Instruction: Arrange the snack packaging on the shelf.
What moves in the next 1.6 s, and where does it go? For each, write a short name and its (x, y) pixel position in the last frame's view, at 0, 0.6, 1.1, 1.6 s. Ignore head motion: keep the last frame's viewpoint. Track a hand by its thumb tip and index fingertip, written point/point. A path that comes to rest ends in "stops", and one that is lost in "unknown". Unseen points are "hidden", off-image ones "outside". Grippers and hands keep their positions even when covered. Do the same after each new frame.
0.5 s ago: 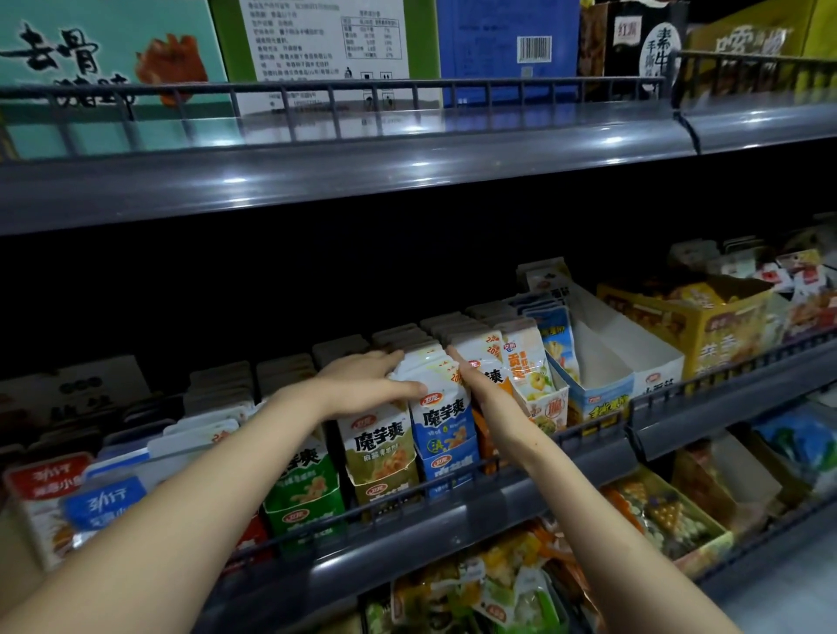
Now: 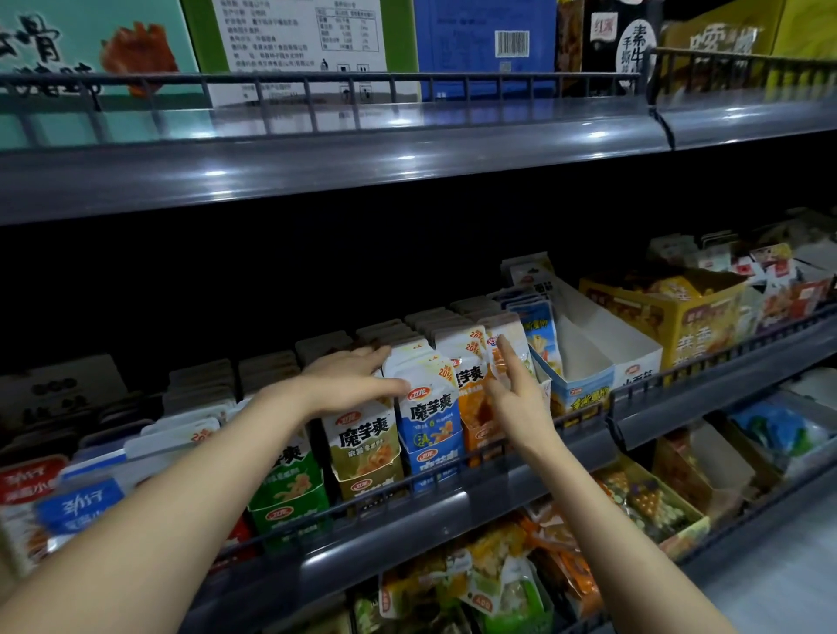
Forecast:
orange and white konjac snack pack: (473, 390) (473, 389) (474, 402) (428, 423)
left hand: (412, 384)/(393, 336) (415, 384)/(392, 337) (346, 391)/(332, 338) outside
right hand: (485, 380)/(495, 331) (481, 385)/(480, 337) (484, 391)/(475, 348) (205, 531)/(197, 474)

